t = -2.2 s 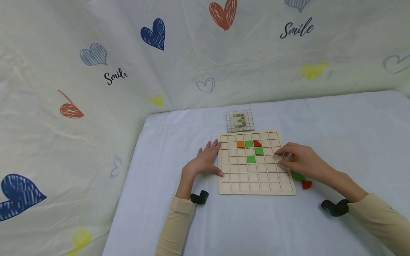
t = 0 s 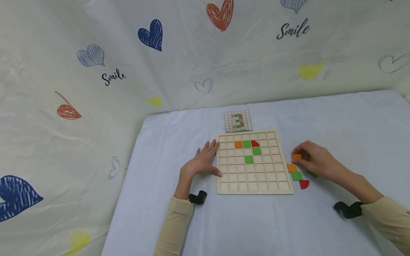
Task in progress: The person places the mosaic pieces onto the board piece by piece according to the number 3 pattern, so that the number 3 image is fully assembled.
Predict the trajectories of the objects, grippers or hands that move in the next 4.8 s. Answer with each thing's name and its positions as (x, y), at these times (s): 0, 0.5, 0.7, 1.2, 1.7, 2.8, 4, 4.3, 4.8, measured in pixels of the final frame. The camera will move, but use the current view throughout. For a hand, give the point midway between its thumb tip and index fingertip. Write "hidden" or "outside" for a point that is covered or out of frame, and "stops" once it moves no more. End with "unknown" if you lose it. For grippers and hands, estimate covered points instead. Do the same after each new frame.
orange square tile: (297, 156) (292, 155) (289, 156) (280, 155) (274, 156) (259, 158) stops
right hand: (299, 160) (296, 155) (294, 157) (287, 156) (280, 157) (264, 159) (282, 157) (288, 159) (298, 163)

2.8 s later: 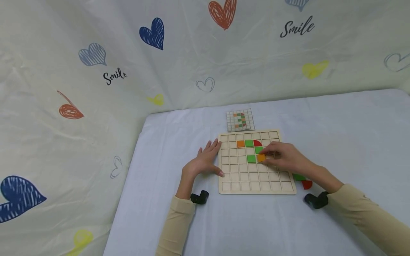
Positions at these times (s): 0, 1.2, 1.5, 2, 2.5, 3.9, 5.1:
green square tile: (316, 173) (316, 173) (316, 173) (316, 173) (316, 172) (306, 157) (286, 157)
right hand: (267, 159) (285, 157) (290, 159) (301, 163) (321, 171) (309, 160) (293, 159)

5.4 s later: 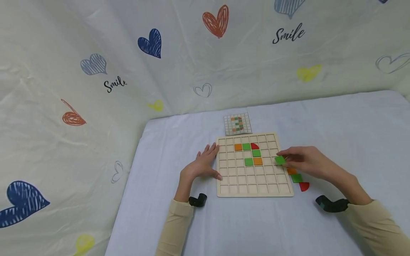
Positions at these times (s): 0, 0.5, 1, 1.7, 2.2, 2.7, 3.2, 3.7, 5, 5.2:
green square tile: (280, 161) (271, 163) (264, 167) (260, 169) stops
right hand: (286, 162) (278, 164) (270, 169) (266, 171) (267, 171) (268, 171) (282, 168) (294, 171) (309, 189) (310, 191)

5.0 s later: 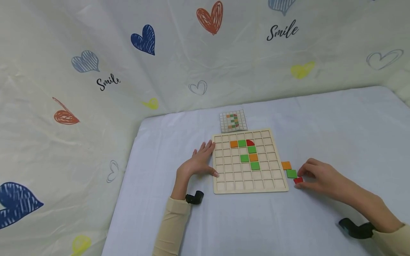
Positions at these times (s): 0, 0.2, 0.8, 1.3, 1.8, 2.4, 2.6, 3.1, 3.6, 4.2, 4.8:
red quarter-circle tile: (299, 181) (301, 181) (302, 183) (298, 182) (290, 176) (275, 173) (269, 173) (260, 174) (256, 175) stops
right hand: (303, 184) (304, 186) (306, 187) (302, 185) (294, 180) (279, 175) (275, 175) (266, 174) (261, 176) (261, 176) (274, 173)

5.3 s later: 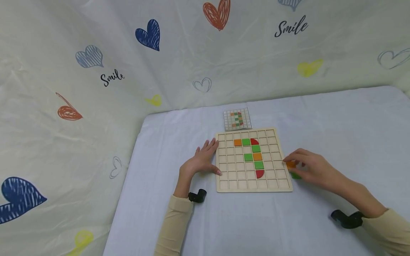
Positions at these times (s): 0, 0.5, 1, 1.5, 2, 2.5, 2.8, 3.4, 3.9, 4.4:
green square tile: (295, 175) (295, 175) (295, 175) (295, 174) (295, 174) (296, 173) (293, 172) (281, 174) (270, 173) (259, 174)
right hand: (293, 168) (293, 167) (294, 167) (301, 175) (300, 178) (299, 176) (300, 176) (287, 176) (277, 175) (265, 176)

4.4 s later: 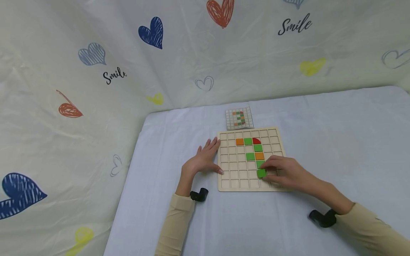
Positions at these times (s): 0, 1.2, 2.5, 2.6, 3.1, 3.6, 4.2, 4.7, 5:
green square tile: (261, 174) (253, 174) stops
orange square tile: (293, 164) (293, 164) (293, 164) (292, 164) (293, 164) (294, 166) (290, 164) (282, 165) (273, 166)
right hand: (268, 176) (262, 175) (297, 166) (297, 166) (298, 167) (300, 166) (297, 166) (290, 166) (280, 167)

